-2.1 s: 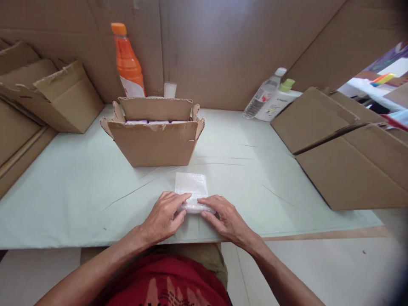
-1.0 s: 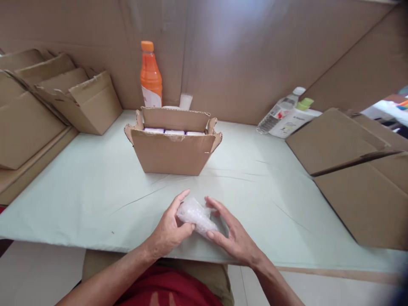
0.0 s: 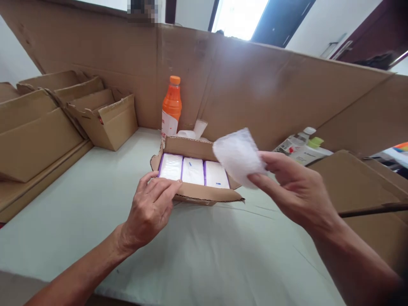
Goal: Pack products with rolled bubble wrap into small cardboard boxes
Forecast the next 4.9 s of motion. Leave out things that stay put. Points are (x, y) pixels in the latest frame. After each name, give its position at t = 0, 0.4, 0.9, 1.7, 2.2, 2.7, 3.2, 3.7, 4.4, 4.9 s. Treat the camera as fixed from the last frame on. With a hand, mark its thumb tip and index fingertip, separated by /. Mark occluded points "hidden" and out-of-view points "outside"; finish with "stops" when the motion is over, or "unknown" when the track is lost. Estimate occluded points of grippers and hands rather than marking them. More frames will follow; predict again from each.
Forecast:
cardboard box with purple-edged white packs: (194, 174) (192, 176) (195, 182) (194, 180) (194, 180) (194, 180) (192, 174) (181, 185) (77, 160) (74, 158)
bubble wrap sheet: (239, 157) (213, 161) (191, 164) (193, 170) (197, 169) (199, 170) (44, 136) stops
left hand: (165, 195)/(184, 184) (163, 200)/(178, 194) (175, 174)/(181, 168) (182, 174)/(178, 172) (181, 178)/(179, 178) unknown
right hand: (250, 172)/(245, 161) (219, 167)/(217, 158) (204, 166)/(199, 170) (228, 177)/(222, 171) (221, 182)/(227, 187) (233, 173)/(227, 173) (219, 193)/(222, 180) (206, 199)/(207, 194) (105, 182)/(109, 161) (94, 189)/(96, 173)

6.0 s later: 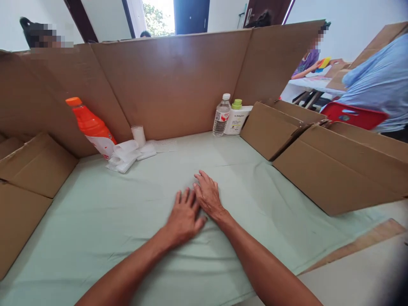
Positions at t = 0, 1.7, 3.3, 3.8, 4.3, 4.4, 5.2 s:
cardboard box with white product carton: (341, 168) (221, 186) (132, 174) (155, 170) (152, 173) (149, 174) (134, 164)
left hand: (207, 218)/(204, 195) (118, 199)/(124, 192) (119, 204)/(117, 199) (127, 208)/(128, 197) (125, 207)/(125, 196) (124, 208)/(125, 198) (123, 204)/(117, 192)
right hand: (197, 183)/(194, 176) (214, 173)/(217, 169) (174, 167)/(173, 180) (148, 134)/(145, 122) (189, 164)/(187, 164) (202, 180)/(198, 179) (181, 181)/(176, 169)

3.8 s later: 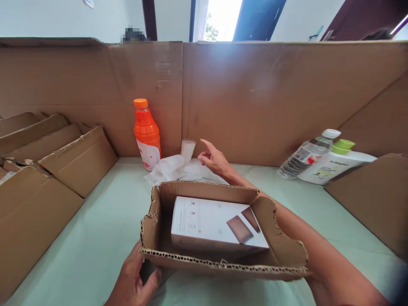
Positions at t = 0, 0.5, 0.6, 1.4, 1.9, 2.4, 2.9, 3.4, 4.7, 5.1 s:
cardboard box with white product carton: (217, 231) (209, 233) (206, 234) (186, 207) stops
bubble wrap sheet: hidden hidden hidden (259, 210) (249, 204) (259, 209) outside (242, 302) outside outside
left hand: (156, 263)/(161, 244) (155, 264)/(158, 241) (154, 265)/(156, 243) (152, 253)/(146, 224) (152, 252)/(145, 224) (153, 253)/(148, 225) (145, 250)/(138, 216) outside/(187, 277) outside outside
right hand: (199, 157)/(198, 140) (255, 223)/(248, 219) (279, 263)/(266, 253) (241, 249)/(235, 225) (258, 234)/(254, 212) (271, 235)/(273, 211) outside outside outside outside

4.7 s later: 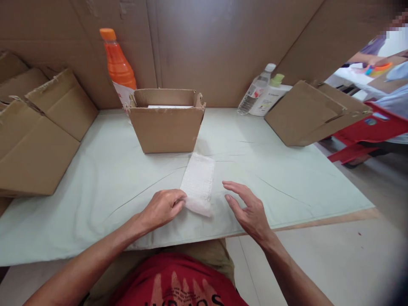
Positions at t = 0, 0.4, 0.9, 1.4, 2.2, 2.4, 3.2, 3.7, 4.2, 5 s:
cardboard box with white product carton: (167, 122) (167, 122) (167, 122) (167, 122) (167, 122) (167, 122) (170, 121) (165, 123) (173, 124) (170, 140)
bubble wrap sheet: (198, 184) (199, 180) (195, 190) (195, 196) (195, 206) (193, 205) (197, 105) (138, 105) stops
left hand: (179, 201)/(185, 204) (185, 191)/(189, 178) (181, 199)/(187, 190) (181, 201)/(189, 191) (192, 212)/(192, 180) (191, 208)/(189, 179) (137, 134)/(137, 113) (134, 131)/(124, 108) (143, 137)/(137, 116) (141, 169)/(128, 147)
right hand: (228, 196)/(223, 188) (203, 204)/(198, 199) (209, 208)/(204, 200) (207, 209)/(200, 201) (198, 214)/(193, 193) (197, 201)/(193, 200) (209, 106)/(208, 97) (145, 100)/(138, 103) (157, 96)/(152, 91) (187, 144)/(191, 136)

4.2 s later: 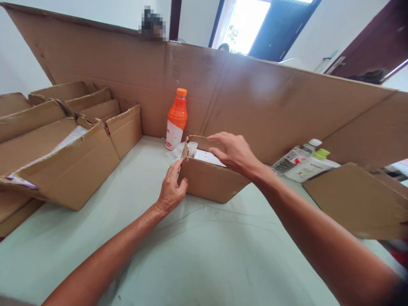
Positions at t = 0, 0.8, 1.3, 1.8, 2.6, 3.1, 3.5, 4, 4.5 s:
cardboard box with white product carton: (214, 173) (210, 191) (146, 155) (144, 137) (136, 134) stops
cardboard box with white product carton: (357, 200) (357, 200) (357, 200) (357, 200) (357, 200) (357, 200) (357, 200) (357, 200) (372, 212)
left hand: (183, 179)/(185, 159) (177, 218)/(169, 187) (141, 197)/(130, 174) (140, 165)/(134, 151) (142, 166)/(142, 158) (145, 172)/(147, 170) (156, 183)/(152, 179) outside (233, 250)/(231, 223)
right hand: (211, 148)/(206, 142) (230, 203)/(231, 192) (157, 177)/(164, 155) (142, 167)/(155, 151) (145, 162)/(148, 154) (164, 203)/(162, 192) (205, 285)/(199, 263) (387, 211)/(406, 205) (387, 203)/(386, 209)

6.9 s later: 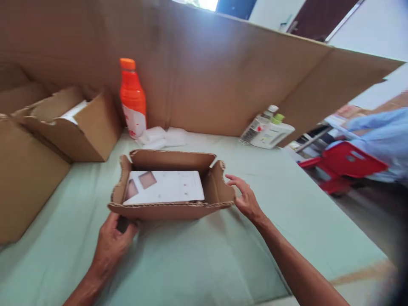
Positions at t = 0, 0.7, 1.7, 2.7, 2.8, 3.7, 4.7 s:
cardboard box with white product carton: (172, 187) (155, 184) (174, 192) stops
bubble wrap sheet: hidden (221, 181) (235, 241) (227, 237) (225, 232) (227, 268) (219, 273)
left hand: (136, 218)/(132, 211) (139, 218)/(132, 210) (214, 265)/(220, 234) (213, 246)/(217, 228) (214, 241)/(217, 224) (218, 275)/(210, 236) (202, 286)/(215, 263)

